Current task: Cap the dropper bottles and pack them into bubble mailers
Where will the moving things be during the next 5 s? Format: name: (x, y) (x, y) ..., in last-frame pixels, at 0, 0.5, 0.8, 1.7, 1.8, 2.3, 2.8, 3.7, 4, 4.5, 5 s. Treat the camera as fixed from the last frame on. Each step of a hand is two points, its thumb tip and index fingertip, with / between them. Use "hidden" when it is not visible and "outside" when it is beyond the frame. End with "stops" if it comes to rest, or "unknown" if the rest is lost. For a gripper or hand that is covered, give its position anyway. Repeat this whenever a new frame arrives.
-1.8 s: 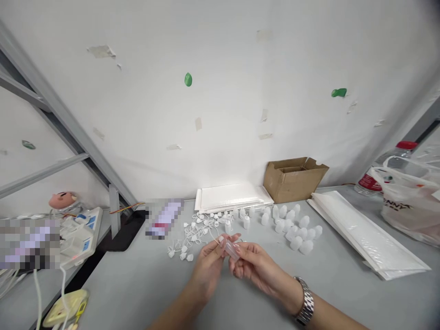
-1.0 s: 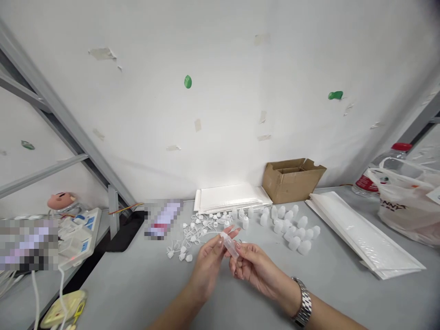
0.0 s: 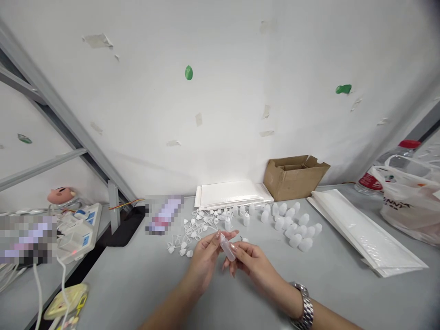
thin plastic tether with ring: (232, 238) (214, 244) (219, 236) (215, 236) (216, 236) (221, 235) (222, 237) (219, 238) (220, 238) (219, 235) (221, 233)
left hand: (221, 230)/(231, 236) (231, 242)/(236, 237) (223, 234)/(230, 237) (224, 236)/(233, 238) (226, 237)/(233, 240) (231, 243)/(241, 240) (229, 239)/(233, 239) (223, 236)/(232, 235) (228, 239)/(235, 237) (219, 233)/(231, 234) (236, 250)/(240, 238)
right hand: (232, 246)/(225, 258) (231, 251)/(227, 253) (227, 254)/(224, 248) (230, 253)/(226, 253) (230, 253)/(226, 253) (233, 251)/(229, 266) (230, 250)/(227, 261) (228, 253)/(228, 256) (231, 249)/(229, 262) (235, 246)/(227, 261) (235, 247)/(230, 263)

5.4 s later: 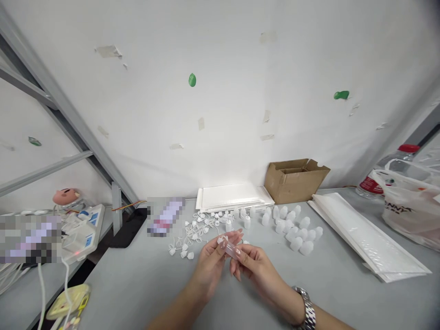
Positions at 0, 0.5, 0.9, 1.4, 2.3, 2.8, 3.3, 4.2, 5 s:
translucent dropper bottle: (230, 249) (228, 249) (228, 249) (228, 255) (231, 256) (230, 249) (231, 254) (231, 246) (244, 239)
thin plastic tether with ring: (221, 238) (218, 236) (213, 236) (208, 247) (212, 243) (213, 247) (233, 245) (220, 242) hidden
left hand: (226, 239)/(234, 234) (229, 244)/(230, 237) (226, 241)/(231, 235) (223, 238)/(232, 236) (230, 243)/(239, 240) (229, 241)/(233, 234) (227, 237)/(236, 242) (215, 228)/(227, 229) (196, 238)/(198, 238)
right hand: (236, 249)/(231, 265) (232, 250)/(227, 259) (230, 253)/(227, 269) (233, 250)/(227, 268) (238, 251)/(230, 271) (231, 251)/(226, 260) (234, 251)/(230, 271) (235, 247)/(232, 265) (244, 234)/(239, 248)

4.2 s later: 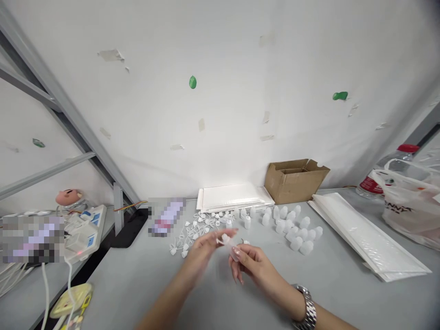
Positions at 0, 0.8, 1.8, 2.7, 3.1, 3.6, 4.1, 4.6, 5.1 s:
translucent dropper bottle: (231, 246) (244, 238) (233, 246) (233, 251) (235, 247) (234, 250) (234, 249) (230, 254) (232, 253)
thin plastic tether with ring: (221, 242) hidden (215, 258) hidden hidden hidden (223, 251) (217, 262) (217, 264)
white needle-tip cap: hidden (199, 236) (216, 238) (220, 245) stops
left hand: (215, 228)/(228, 229) (197, 238)/(199, 238) (211, 237)/(217, 235) (215, 243)/(221, 241) (219, 241)/(224, 235) (224, 244)/(222, 240) (222, 239)/(223, 238) (221, 240)/(220, 240) (219, 238)/(218, 242)
right hand: (235, 246)/(232, 265) (245, 234)/(239, 248) (230, 251)/(232, 257) (235, 256)/(233, 256) (238, 253)/(237, 253) (236, 257)/(234, 255) (232, 253)/(235, 259) (230, 251)/(233, 270) (234, 259)/(234, 263)

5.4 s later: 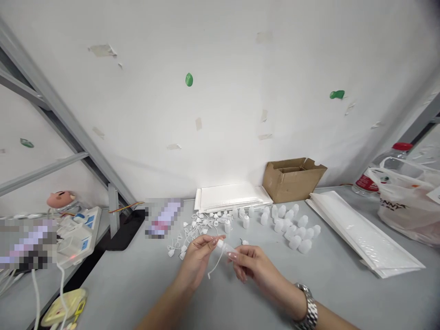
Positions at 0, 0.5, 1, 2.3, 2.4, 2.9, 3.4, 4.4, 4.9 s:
thin plastic tether with ring: (215, 266) (215, 265) (229, 237) hidden hidden (218, 259) (226, 238) hidden hidden
right hand: (228, 254)/(233, 268) (228, 256)/(232, 267) (230, 252)/(229, 273) (232, 245)/(236, 263) (231, 250)/(233, 259) (232, 244)/(234, 264) (232, 248)/(232, 272) (229, 252)/(232, 261) (229, 255)/(230, 261)

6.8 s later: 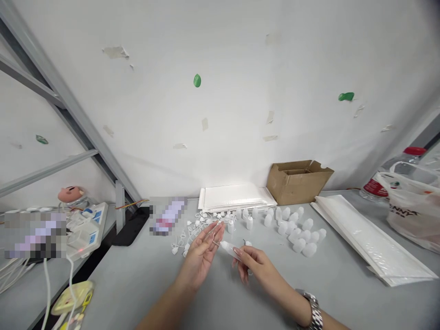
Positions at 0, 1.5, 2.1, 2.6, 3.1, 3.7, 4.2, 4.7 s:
translucent dropper bottle: (232, 250) (229, 252) (229, 251) (232, 254) (235, 254) (263, 230) (244, 234) (236, 232)
white needle-tip cap: (224, 245) (222, 247) (222, 246) (230, 248) (232, 248) (260, 223) (241, 229) hidden
white bubble mailer: (233, 196) (233, 196) (233, 196) (233, 196) (234, 194) (237, 245) (221, 295) (213, 286)
left hand: (213, 234)/(215, 223) (214, 235)/(216, 224) (214, 231)/(220, 225) (221, 227)/(230, 233) (224, 207)/(222, 194) (220, 255)/(225, 254) (220, 239)/(224, 233) (203, 227)/(209, 230)
right hand: (234, 247)/(234, 265) (232, 251)/(236, 270) (231, 252)/(234, 270) (230, 257)/(231, 267) (233, 258)/(230, 263) (261, 231)/(252, 231) (243, 241)/(239, 240) (216, 228)/(219, 232)

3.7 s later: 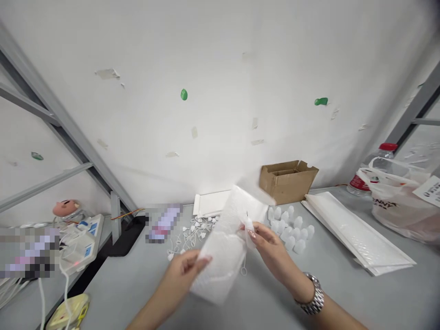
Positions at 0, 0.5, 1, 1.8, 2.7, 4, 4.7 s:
translucent dropper bottle: (250, 230) (235, 235) (226, 234) (214, 232) hidden hidden hidden
white needle-tip cap: (248, 223) (232, 230) hidden hidden hidden hidden hidden
white bubble mailer: (225, 246) (213, 295) (206, 287) (208, 290) (212, 290) (210, 286) (210, 291)
left hand: (211, 256)/(217, 255) (212, 242)/(217, 236) (196, 232)/(203, 234) (199, 233)/(209, 228) (202, 237)/(209, 234) (196, 233)/(206, 230) (197, 233)/(207, 233)
right hand: (248, 231)/(241, 231) (233, 241)/(230, 241) (208, 232)/(212, 235) (208, 244)/(224, 241) (211, 228)/(209, 220) (217, 220)/(213, 219) (219, 214)/(216, 216)

